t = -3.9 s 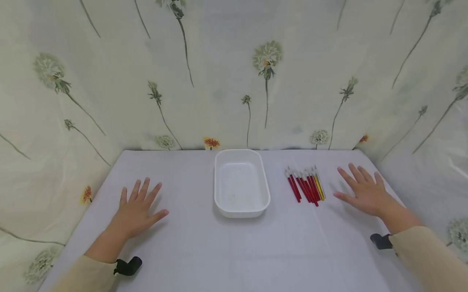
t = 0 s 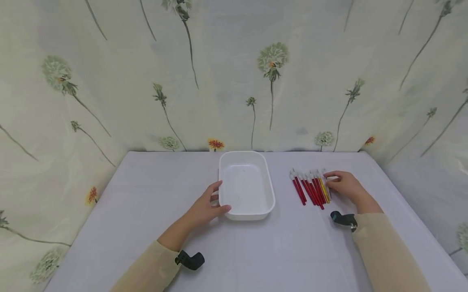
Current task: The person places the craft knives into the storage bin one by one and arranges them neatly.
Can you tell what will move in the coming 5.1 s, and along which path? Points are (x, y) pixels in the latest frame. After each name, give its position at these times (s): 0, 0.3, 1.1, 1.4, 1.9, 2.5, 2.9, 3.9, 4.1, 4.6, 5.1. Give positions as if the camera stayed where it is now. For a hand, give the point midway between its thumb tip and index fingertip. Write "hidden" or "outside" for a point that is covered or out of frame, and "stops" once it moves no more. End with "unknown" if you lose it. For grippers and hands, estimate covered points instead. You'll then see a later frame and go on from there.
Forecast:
silver craft knife: (328, 186) (328, 185) (328, 183) (323, 180) (311, 173) (285, 170) (261, 170) (233, 180) (233, 182) (231, 186) (231, 186)
right hand: (330, 178) (331, 178) (331, 174) (328, 171) (315, 164) (290, 162) (267, 163) (240, 175) (240, 177) (238, 181) (238, 180)

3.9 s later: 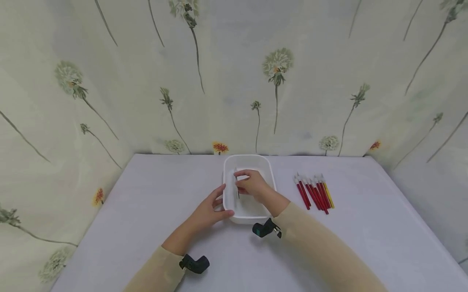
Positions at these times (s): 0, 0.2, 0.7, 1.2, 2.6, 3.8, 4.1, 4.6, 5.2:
silver craft knife: (237, 182) (237, 185) (235, 189) (234, 189) stops
right hand: (244, 178) (243, 180) (242, 184) (242, 183) (259, 175) (327, 177) (331, 180) (332, 182) (330, 185)

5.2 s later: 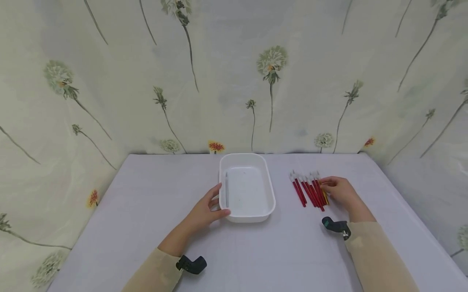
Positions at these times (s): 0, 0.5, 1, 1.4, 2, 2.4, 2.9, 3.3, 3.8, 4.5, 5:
yellow craft knife: (323, 190) (323, 190) (325, 188) (326, 186) (318, 183) (303, 181) (283, 178) (267, 177) (250, 179) (238, 181) (234, 186)
right hand: (326, 182) (326, 183) (328, 180) (329, 177) (321, 173) (307, 171) (288, 169) (272, 169) (257, 173) (245, 175) (240, 180)

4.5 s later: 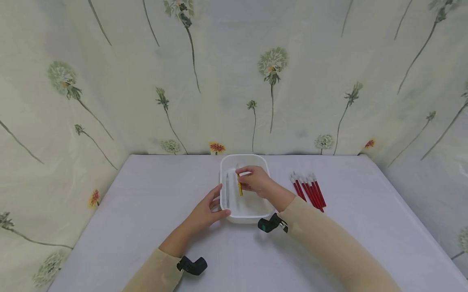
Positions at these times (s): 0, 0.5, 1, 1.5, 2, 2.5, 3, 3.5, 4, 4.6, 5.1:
yellow craft knife: (239, 181) (235, 186) (234, 188) (234, 188) stops
right hand: (246, 175) (241, 180) (241, 183) (240, 183) (240, 184) (243, 182) (246, 177) (263, 173) (293, 175) (321, 181) (323, 181)

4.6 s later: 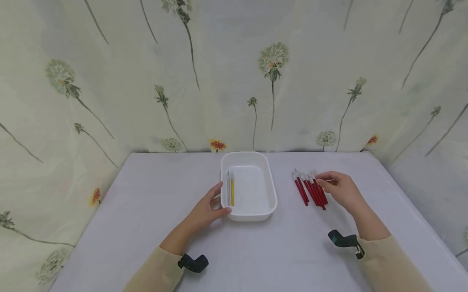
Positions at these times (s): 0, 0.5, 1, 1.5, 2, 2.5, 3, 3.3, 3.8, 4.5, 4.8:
red craft knife: (322, 189) (322, 189) (322, 189) (324, 189) (325, 188) (326, 187) (325, 182) (320, 178) (303, 177) (279, 178) (268, 179)
right hand: (323, 178) (325, 178) (325, 181) (326, 183) (329, 183) (330, 181) (329, 175) (323, 170) (308, 169) (285, 170) (275, 171)

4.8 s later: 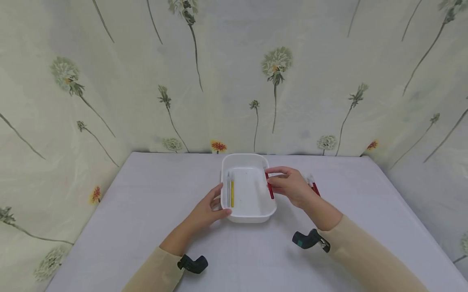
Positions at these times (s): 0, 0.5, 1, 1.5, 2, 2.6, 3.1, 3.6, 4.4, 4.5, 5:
red craft knife: (269, 182) (254, 181) (242, 184) (239, 186) (239, 189) (238, 191) stops
right hand: (275, 174) (261, 174) (249, 178) (247, 182) (246, 184) (245, 185) (245, 186) (246, 185) (257, 178) (259, 178) (275, 179)

